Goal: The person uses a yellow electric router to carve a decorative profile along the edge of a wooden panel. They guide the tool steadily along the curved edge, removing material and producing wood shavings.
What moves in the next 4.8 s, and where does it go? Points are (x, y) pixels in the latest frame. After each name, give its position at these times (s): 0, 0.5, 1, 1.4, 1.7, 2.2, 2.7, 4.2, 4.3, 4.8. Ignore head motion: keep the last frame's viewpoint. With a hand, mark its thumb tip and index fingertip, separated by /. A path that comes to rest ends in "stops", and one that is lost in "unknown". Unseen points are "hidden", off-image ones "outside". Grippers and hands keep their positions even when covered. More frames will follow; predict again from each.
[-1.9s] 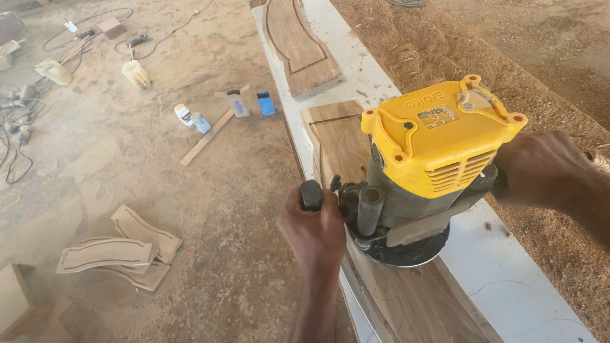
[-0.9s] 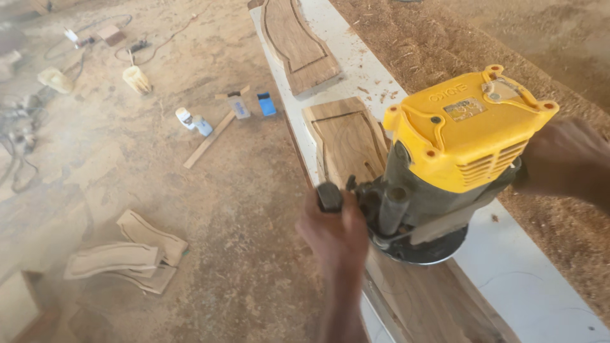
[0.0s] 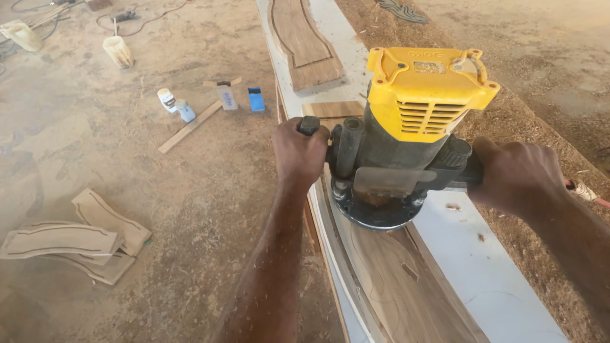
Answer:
yellow and black electric router: (405, 141) (410, 136) (420, 144) (416, 155) (414, 150) (396, 128) stops
left hand: (320, 132)/(317, 141) (326, 127)/(323, 137) (332, 128)/(330, 135) (332, 135)/(329, 143) (331, 130)/(327, 139) (317, 113)/(313, 123) (316, 109)/(314, 119) (317, 119)/(314, 129) stops
right hand: (482, 180)/(484, 170) (481, 176)/(486, 167) (494, 185)/(499, 179) (485, 190)/(494, 185) (479, 189)/(487, 182) (461, 170)/(469, 165) (462, 167)/(472, 165) (466, 167)/(475, 161) (466, 167)/(476, 160) (465, 161)/(474, 159)

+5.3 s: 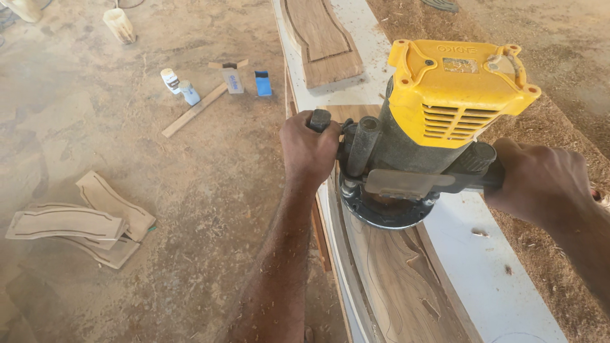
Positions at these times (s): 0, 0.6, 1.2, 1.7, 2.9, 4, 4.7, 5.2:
yellow and black electric router: (428, 139) (421, 139) (412, 144) (405, 148) (396, 159) (406, 150) (397, 148) (409, 165)
left hand: (331, 126)/(329, 135) (329, 127)/(325, 139) (327, 128)/(320, 141) (321, 130)/(316, 142) (318, 142)/(316, 153) (323, 131)/(317, 139) (317, 134)/(315, 141) (329, 143)/(325, 154)
right hand: (498, 177)/(508, 174) (495, 178)/(502, 172) (489, 183)/(497, 169) (489, 188)/(491, 172) (488, 197)/(488, 178) (489, 199)/(491, 184) (481, 197)/(481, 180) (498, 213)/(497, 197)

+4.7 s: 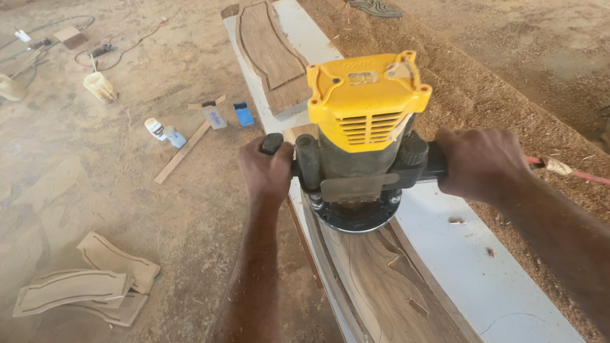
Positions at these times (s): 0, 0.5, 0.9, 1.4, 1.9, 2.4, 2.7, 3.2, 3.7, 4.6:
yellow and black electric router: (362, 146) (376, 159) (388, 167) (393, 175) (390, 156) (409, 150) (414, 148) (416, 147) (405, 153) (407, 149)
left hand: (285, 149)/(286, 155) (297, 154)/(296, 164) (304, 160)/(297, 163) (305, 169)/(303, 181) (303, 156)/(301, 165) (312, 147)/(311, 156) (312, 150)/(310, 159) (310, 153)/(311, 159) (312, 152)/(306, 151) (310, 147)/(306, 153)
right hand: (450, 175)/(447, 159) (469, 186)/(464, 172) (478, 191)/(475, 177) (478, 196)/(480, 184) (477, 184)/(484, 173) (491, 177)/(499, 173) (489, 171)/(492, 161) (490, 164)/(496, 153) (477, 170)/(478, 149) (479, 165)/(490, 158)

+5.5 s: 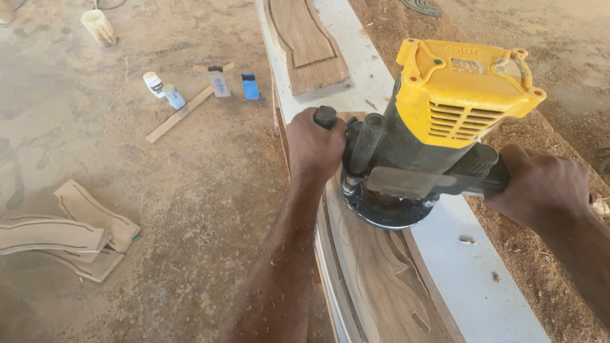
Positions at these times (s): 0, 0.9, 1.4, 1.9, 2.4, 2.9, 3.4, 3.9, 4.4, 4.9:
yellow and black electric router: (429, 139) (416, 131) (408, 135) (410, 135) (413, 138) (421, 143) (429, 146) (437, 148) (446, 148) (458, 146)
left hand: (336, 123)/(330, 126) (326, 114)/(322, 120) (323, 115)/(317, 123) (322, 116)/(316, 125) (327, 116)/(323, 125) (335, 118)/(330, 127) (342, 120)/(333, 128) (350, 119)/(341, 129) (356, 120)/(345, 129) (357, 120)/(352, 127)
right hand: (493, 182)/(510, 174) (484, 165)/(498, 164) (474, 167)/(490, 162) (476, 175)/(492, 169) (481, 181)/(497, 178) (490, 200)/(509, 190) (490, 200)/(517, 207) (500, 205)/(526, 219) (508, 224)/(532, 223) (519, 198)/(537, 199)

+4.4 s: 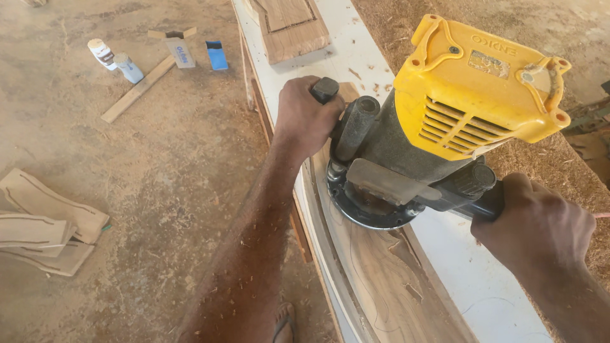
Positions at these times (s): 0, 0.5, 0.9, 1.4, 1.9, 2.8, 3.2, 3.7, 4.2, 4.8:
yellow and black electric router: (431, 131) (443, 129) (443, 118) (437, 115) (443, 119) (446, 127) (457, 131) (451, 121) (423, 119) (415, 121)
left hand: (336, 102)/(325, 112) (338, 103)/(331, 110) (338, 100)/(332, 106) (336, 97)/(331, 101) (347, 96)/(339, 101) (354, 99)/(349, 104) (362, 98)/(355, 105) (350, 92)/(341, 100) (328, 94)/(323, 102) (329, 91)/(326, 96)
right hand: (487, 204)/(509, 203) (497, 178)/(514, 179) (493, 170)/(507, 152) (488, 163)/(506, 153) (497, 178)/(514, 175) (498, 195)/(523, 194) (499, 210)/(521, 209) (501, 178)/(525, 188) (486, 177)/(500, 173) (470, 176)/(483, 165)

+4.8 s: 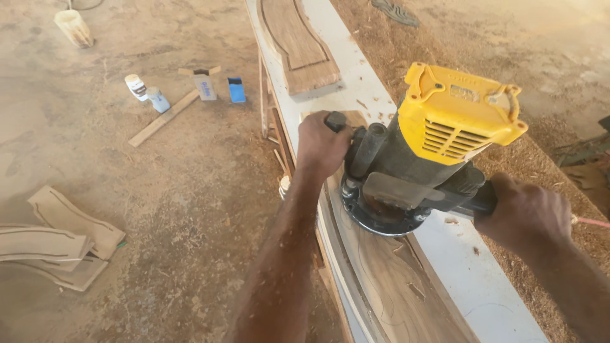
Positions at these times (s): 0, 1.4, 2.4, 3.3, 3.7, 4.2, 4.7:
yellow and black electric router: (424, 154) (435, 174) (395, 155) (405, 169) (399, 145) (389, 145) (394, 149)
left hand: (345, 126)/(341, 130) (353, 144)/(349, 147) (320, 130)/(313, 137) (325, 141)/(319, 149) (320, 123)/(313, 132) (312, 124)/(307, 135) (318, 124)/(312, 133)
right hand: (481, 208)/(493, 197) (492, 220)/(507, 217) (461, 207)/(473, 192) (472, 216)/(484, 208) (463, 202)/(476, 187) (458, 200)/(471, 188) (459, 209)/(476, 196)

